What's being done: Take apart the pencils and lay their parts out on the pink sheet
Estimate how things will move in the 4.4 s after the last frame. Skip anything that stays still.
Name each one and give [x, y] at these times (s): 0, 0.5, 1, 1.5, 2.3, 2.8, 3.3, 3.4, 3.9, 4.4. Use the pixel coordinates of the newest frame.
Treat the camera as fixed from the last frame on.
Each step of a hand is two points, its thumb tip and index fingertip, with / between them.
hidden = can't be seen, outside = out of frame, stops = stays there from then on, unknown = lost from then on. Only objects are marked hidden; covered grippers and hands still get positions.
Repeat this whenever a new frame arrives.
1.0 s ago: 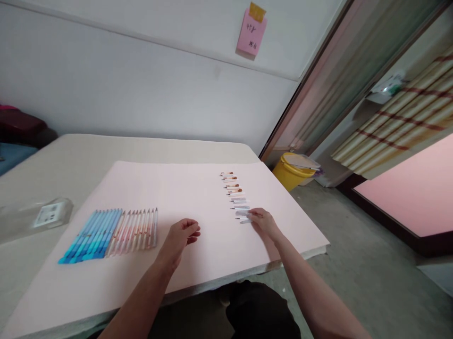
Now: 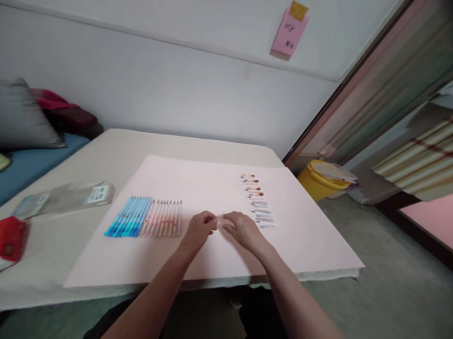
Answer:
grey-white mechanical pencil: [179, 218] [181, 209] [188, 210] [200, 212] [205, 212] [203, 216] [206, 217] [206, 215] [206, 216] [208, 220]
left hand: [217, 219]/[218, 221] [194, 229]/[194, 218] [198, 225]/[200, 225] [209, 225]/[211, 229] [202, 209]/[202, 207] [206, 210]/[204, 214] [205, 210]/[203, 207] [205, 209]/[204, 205] [206, 211]/[203, 205] [207, 212]/[205, 210]
right hand: [227, 224]/[223, 217] [217, 230]/[215, 225] [222, 228]/[222, 227] [221, 223]/[215, 218] [217, 219]/[216, 216] [209, 224]/[211, 233] [212, 223]/[212, 233] [212, 222]/[211, 232] [213, 222]/[216, 234] [215, 224]/[218, 235]

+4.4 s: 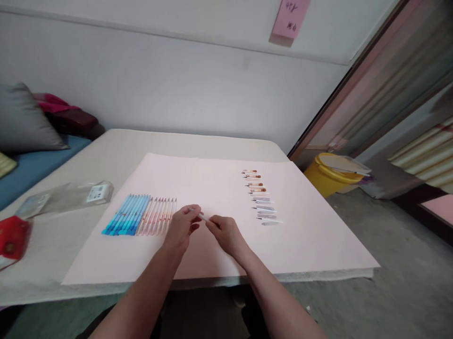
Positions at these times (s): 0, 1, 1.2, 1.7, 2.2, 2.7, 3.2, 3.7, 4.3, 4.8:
grey-white mechanical pencil: [203, 218] [201, 213] [203, 215] [214, 212] [213, 210] [207, 215] [211, 219] [208, 219] [240, 232] [275, 233]
left hand: [200, 209]/[199, 207] [186, 203]/[182, 206] [192, 205]/[188, 207] [192, 207]/[189, 209] [200, 209]/[197, 211] [202, 211]/[198, 213] [215, 220]/[213, 219] stops
right hand: [209, 221]/[213, 233] [218, 216]/[222, 228] [214, 217]/[216, 221] [232, 213]/[233, 213] [226, 212]/[227, 213] [217, 214]/[215, 219] [217, 216]/[214, 216] [214, 221]/[209, 215] [250, 235]/[242, 227] [283, 236]/[274, 229]

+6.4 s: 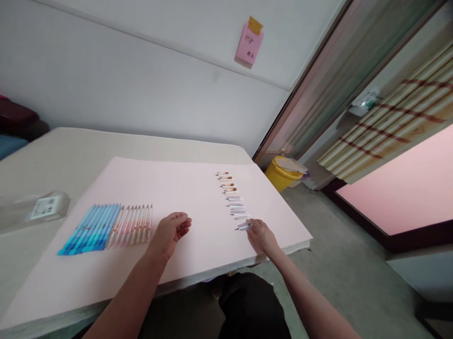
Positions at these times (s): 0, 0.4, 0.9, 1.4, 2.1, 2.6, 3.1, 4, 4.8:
pale pink mechanical pencil: [150, 222] [150, 222] [150, 222] [150, 214] [170, 212] [177, 210] [176, 215] stops
left hand: [188, 215]/[187, 216] [185, 215]/[184, 215] [179, 215]/[178, 215] [170, 230]/[169, 223] [172, 227]/[177, 225] [193, 222]/[192, 218] [176, 208]/[175, 204] stops
right hand: [252, 229]/[248, 222] [235, 227]/[230, 220] [190, 218]/[186, 212] [194, 216]/[191, 213] [196, 216]/[193, 213] [189, 215]/[187, 214] [188, 215]/[184, 221] [186, 219]/[184, 226] [186, 220]/[184, 227]

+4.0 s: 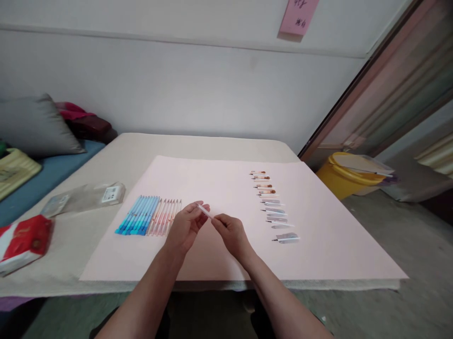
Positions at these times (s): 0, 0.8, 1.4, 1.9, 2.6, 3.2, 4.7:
pale pink mechanical pencil: [206, 212] [206, 215] [207, 215] [208, 214] [217, 210] [221, 208] [218, 213]
left hand: [202, 208]/[202, 205] [202, 207]/[201, 205] [203, 208]/[201, 203] [201, 209]/[198, 206] [204, 207]/[204, 209] [201, 206]/[201, 214] [211, 212]/[210, 214]
right hand: [214, 220]/[212, 227] [214, 221]/[212, 228] [214, 221]/[212, 228] [219, 216]/[218, 218] [233, 207]/[231, 207] [242, 204]/[244, 200] [230, 210]/[227, 213]

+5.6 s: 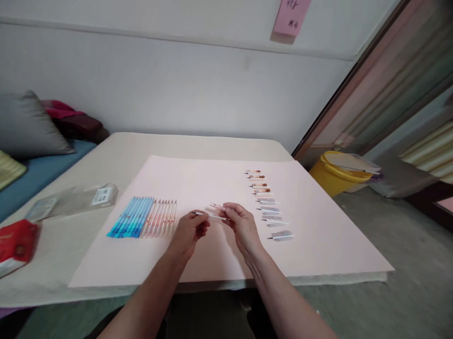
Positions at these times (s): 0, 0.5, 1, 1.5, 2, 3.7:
pale pink mechanical pencil: [214, 215] [207, 217] [208, 217] [220, 194] [228, 168] [222, 169]
left hand: [208, 215]/[207, 216] [214, 218]/[214, 221] [213, 218]/[212, 219] [204, 210]/[202, 212] [201, 209]/[199, 209] [196, 207]/[196, 208]
right hand: [227, 208]/[225, 206] [214, 217]/[211, 215] [215, 217]/[213, 214] [226, 194]/[225, 192] [230, 168]/[230, 166] [226, 169]/[226, 170]

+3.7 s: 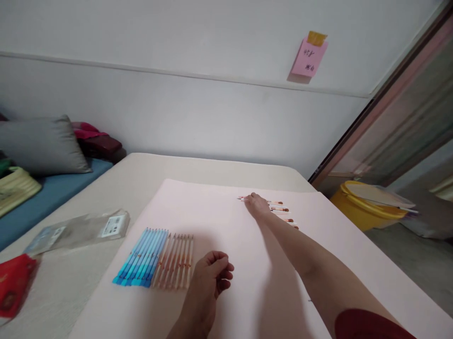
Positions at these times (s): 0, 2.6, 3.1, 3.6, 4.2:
pale pink mechanical pencil: [190, 260] [190, 250] [196, 249] [199, 249] [214, 262]
left hand: [229, 258]/[227, 257] [206, 275]/[206, 268] [200, 273]/[207, 267] [203, 272]/[208, 266] [216, 270]/[218, 263]

